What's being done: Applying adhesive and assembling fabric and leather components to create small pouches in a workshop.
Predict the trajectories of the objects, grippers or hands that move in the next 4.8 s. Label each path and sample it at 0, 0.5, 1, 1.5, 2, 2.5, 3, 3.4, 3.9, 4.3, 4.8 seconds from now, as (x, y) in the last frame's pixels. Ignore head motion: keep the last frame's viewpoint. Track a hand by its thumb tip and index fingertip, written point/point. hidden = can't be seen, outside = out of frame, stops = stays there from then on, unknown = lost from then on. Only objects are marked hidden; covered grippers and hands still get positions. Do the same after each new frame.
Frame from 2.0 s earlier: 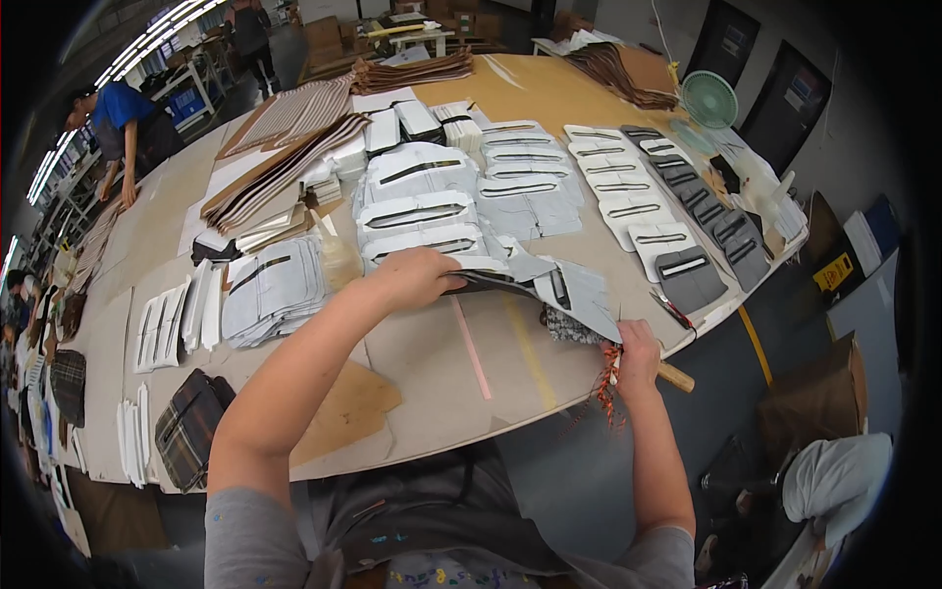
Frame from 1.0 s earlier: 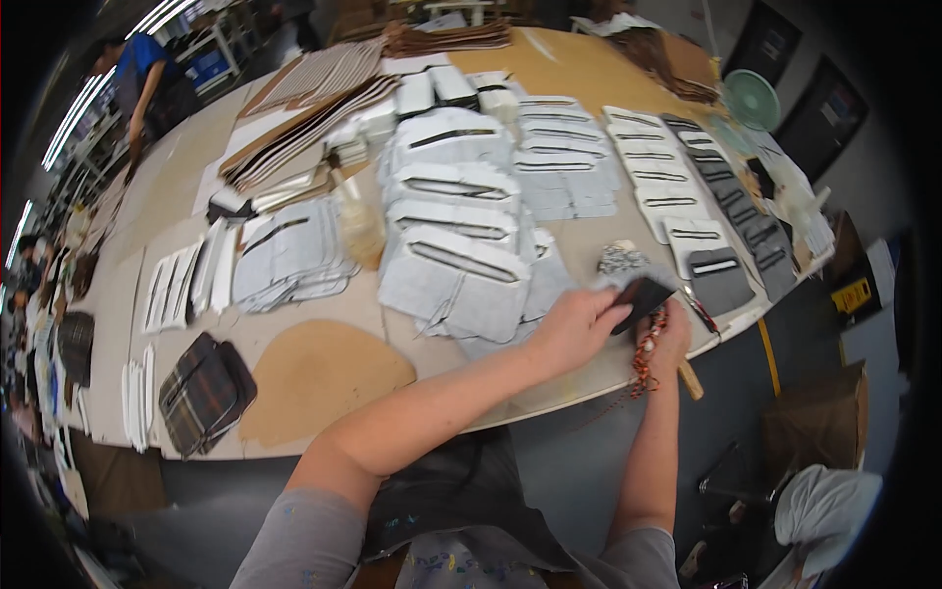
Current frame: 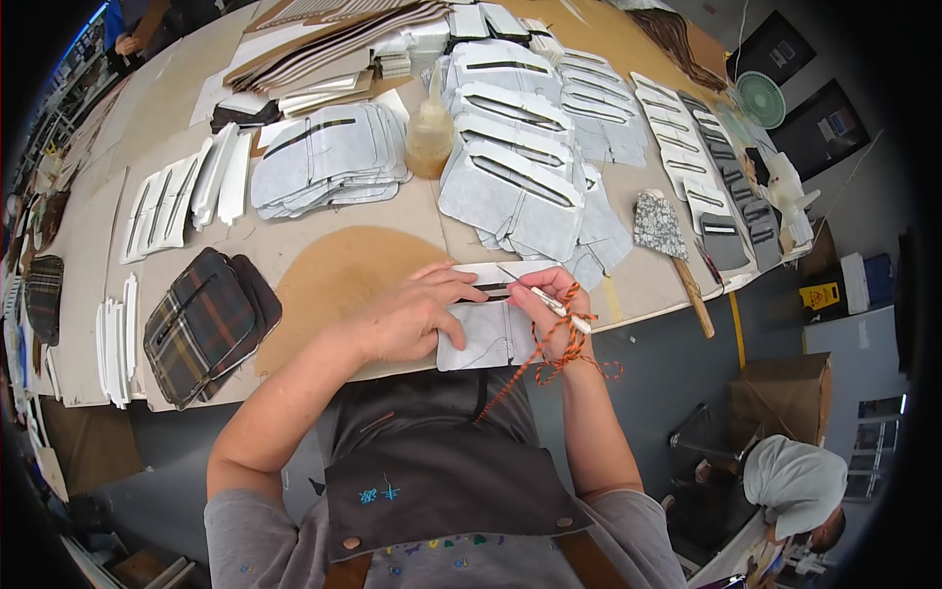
plaid pouch panel with white backing and zipper slot: (497, 314) (501, 313) (478, 300) (453, 279) stops
white-handled awl with orange cord: (556, 306) (631, 308) (589, 310) (585, 317) (578, 331) (573, 359) (575, 362) (575, 364) (587, 335) (585, 331) (567, 368)
left hand: (429, 334)/(456, 350) (444, 365)/(487, 338) (411, 261)/(445, 271) (487, 359)/(498, 338) (494, 346)/(503, 335) (495, 345)/(507, 325) (500, 350)/(511, 326) (500, 351)/(512, 327) (502, 351)/(511, 327) (502, 350)/(505, 330) (502, 351)/(502, 335)
right hand: (520, 289)/(523, 285) (591, 275)/(593, 279) (550, 302)/(554, 292) (541, 303)/(547, 305) (531, 324)/(542, 327) (532, 338)/(541, 341) (535, 337)/(544, 339) (537, 335)/(544, 341) (541, 323)/(553, 326) (539, 318)/(550, 323) (529, 341)/(536, 343)

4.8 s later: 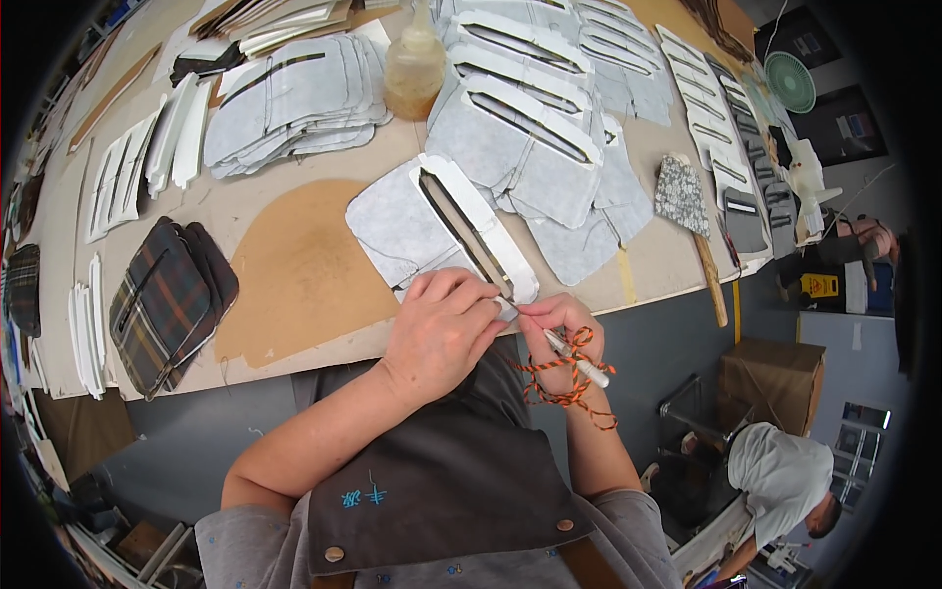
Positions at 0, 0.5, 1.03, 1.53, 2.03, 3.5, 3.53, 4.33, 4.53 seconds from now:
plaid pouch panel with white backing and zipper slot: (440, 240) (442, 241) (499, 285) (456, 269) (470, 277) (511, 253) stops
white-handled awl with orange cord: (568, 353) (575, 354) (625, 309) (605, 296) (629, 303) (547, 265) (546, 263) (530, 325) (534, 323)
left hand: (494, 329)/(495, 312) (496, 334)/(504, 307) (470, 277)/(467, 261) (362, 230)/(374, 230) (383, 248)/(380, 250) (435, 315)/(438, 306) (435, 316)/(437, 306) (434, 316)/(445, 299) (434, 316)/(445, 299)
right hand: (526, 318)/(534, 322) (534, 317)/(543, 321) (611, 273)/(591, 248) (555, 273)/(565, 247) (579, 270)/(595, 247) (495, 262)/(497, 275) (492, 260)/(498, 274) (474, 306)/(485, 310) (478, 306)/(485, 310)

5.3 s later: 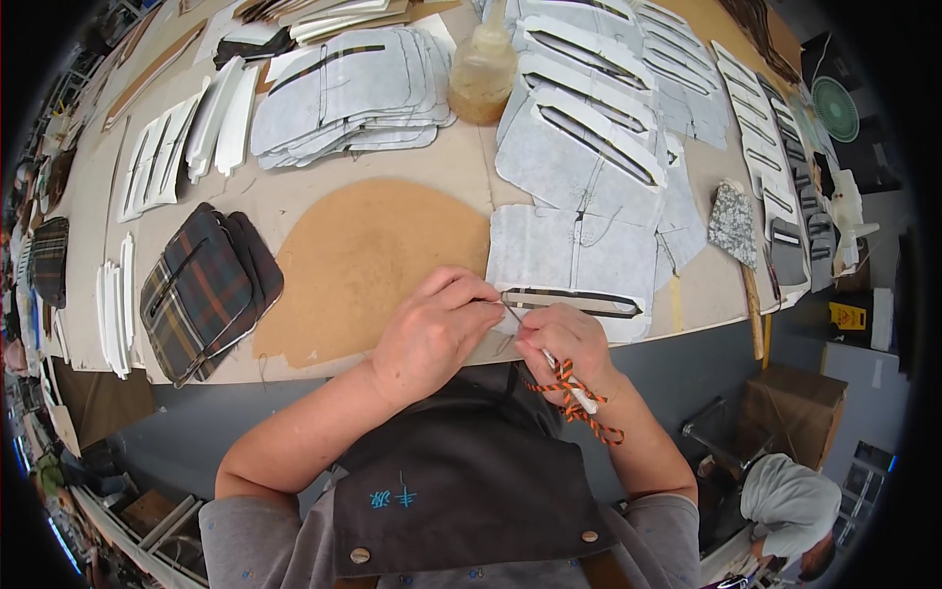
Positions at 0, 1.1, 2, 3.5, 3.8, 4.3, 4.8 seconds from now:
plaid pouch panel with white backing and zipper slot: (571, 272) (576, 265) (584, 263) (530, 245) stops
white-handled awl with orange cord: (567, 378) (600, 353) (667, 306) (639, 325) (627, 367) (631, 359) (637, 350)
left hand: (488, 323)/(492, 313) (496, 328)/(506, 299) (554, 336)/(551, 306) (550, 334)/(558, 327) (547, 336)/(559, 325) stops
right hand: (522, 341)/(536, 343) (545, 324)/(556, 327) (664, 290)/(659, 274) (590, 309)/(595, 316) (582, 337)/(593, 341) (586, 328)/(593, 332) (593, 323)/(602, 326)

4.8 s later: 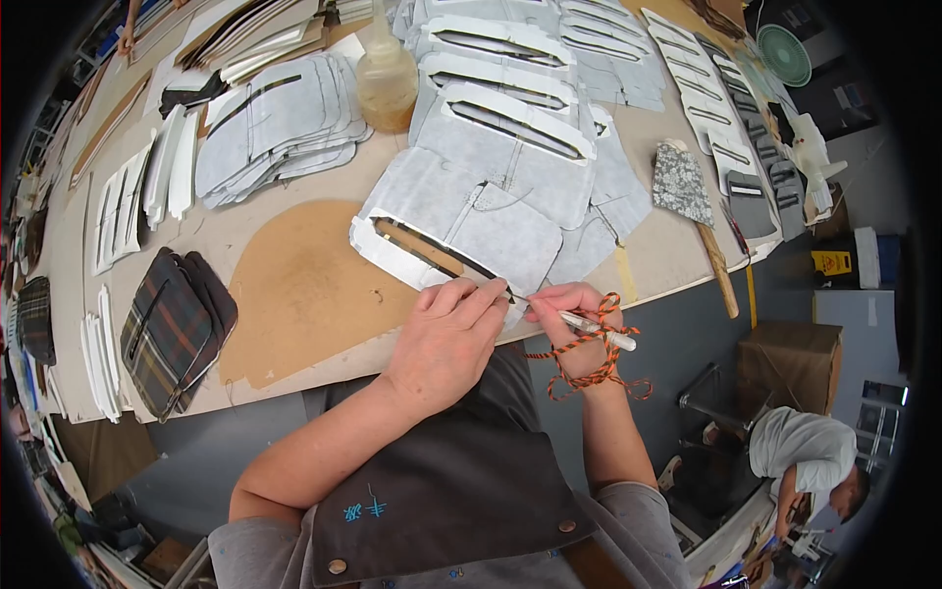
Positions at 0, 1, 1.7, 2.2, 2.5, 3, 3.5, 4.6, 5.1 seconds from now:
plaid pouch panel with white backing and zipper slot: (458, 237) (468, 256) (447, 273) (430, 291) (436, 290) (428, 298) (425, 298) (467, 370) (591, 208)
white-handled awl with orange cord: (589, 327) (607, 291) (612, 278) (583, 287) (587, 293) (577, 299) (574, 295) (590, 347) (651, 381)
left hand: (494, 330)/(504, 307) (538, 321)/(533, 316) (354, 250)/(360, 254) (337, 263)/(348, 271) (334, 266)/(342, 273) (326, 265)/(333, 276) (338, 278)/(341, 255) (496, 341)/(499, 325) (505, 274)/(552, 279)
right hand: (538, 307)/(547, 308) (580, 291)/(583, 264) (558, 229)/(566, 228) (547, 243)/(544, 244) (546, 247)/(542, 245) (538, 252)/(532, 251) (521, 260)/(525, 252) (515, 334)/(516, 299) (590, 317)/(599, 319)

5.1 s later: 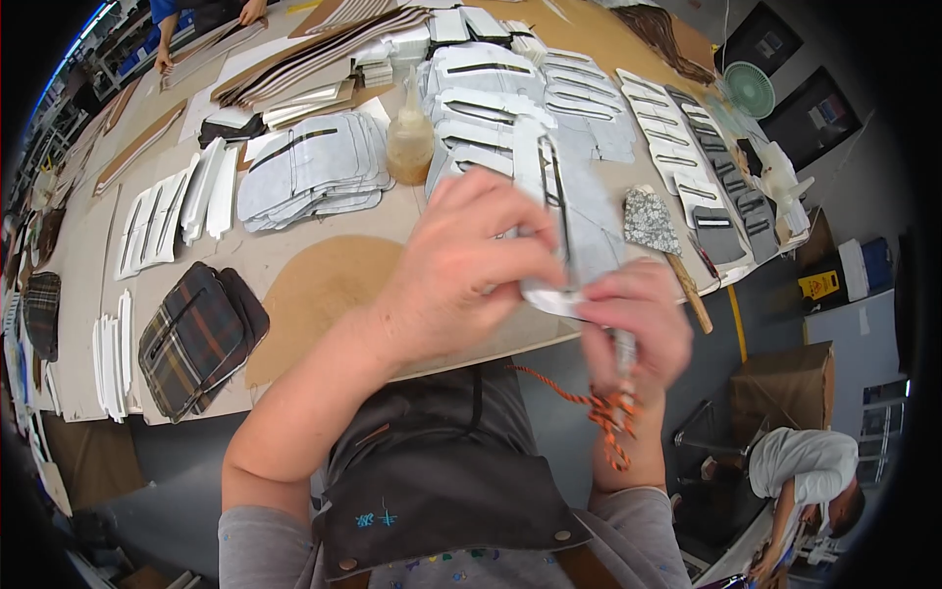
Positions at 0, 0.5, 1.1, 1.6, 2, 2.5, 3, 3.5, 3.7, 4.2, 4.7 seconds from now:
plaid pouch panel with white backing and zipper slot: (567, 228) (522, 281) (517, 281) (519, 283) (521, 283) (520, 282) (524, 319) (340, 341) (328, 348) (201, 332) (198, 334)
white-handled awl with orange cord: (624, 353) (555, 294) (544, 305) (554, 326) (558, 322) (561, 335) (602, 344) (560, 297) (534, 302) (532, 320) (599, 318)
left hand: (508, 280)/(542, 278) (463, 329)/(463, 323) (463, 332)/(465, 324) (465, 331)/(464, 324) (463, 338)/(475, 317) (495, 356)/(485, 329) (503, 346)/(494, 321) (307, 324)/(296, 311) (285, 339)/(281, 333) (149, 343)/(149, 343) (441, 277)/(451, 259)
right hand: (572, 312)/(577, 305) (504, 292)/(501, 308) (492, 314)/(508, 323) (506, 323)/(516, 334) (509, 319)/(521, 332) (520, 324)/(518, 320) (591, 377)/(575, 318) (517, 273)/(520, 260) (499, 275)/(501, 266) (498, 291)/(496, 285) (572, 269)/(551, 272)

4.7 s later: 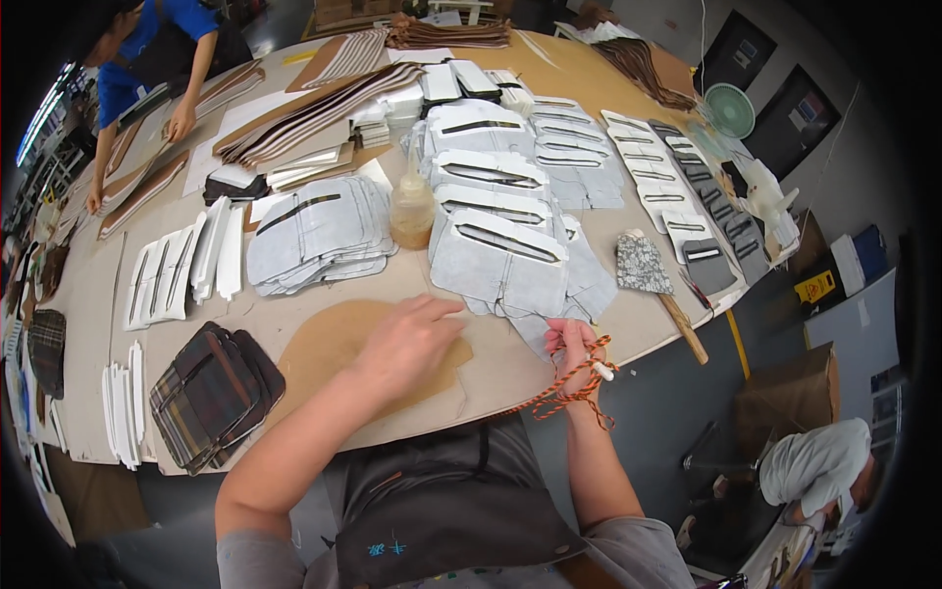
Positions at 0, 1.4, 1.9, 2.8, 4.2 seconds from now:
white-handled awl with orange cord: (595, 364) (602, 362) (563, 397) (547, 436) (547, 441)
plaid pouch panel with white backing and zipper slot: (499, 264) (475, 326) (464, 326) stops
left hand: (444, 338)/(452, 321) (449, 387)/(455, 376) (478, 400)/(485, 391) (482, 398)/(490, 384) (487, 403)/(492, 387)
right hand: (566, 320)/(546, 325) (572, 328)/(562, 333) (521, 380)/(527, 388) (508, 415)/(516, 411) (511, 418)/(522, 414)

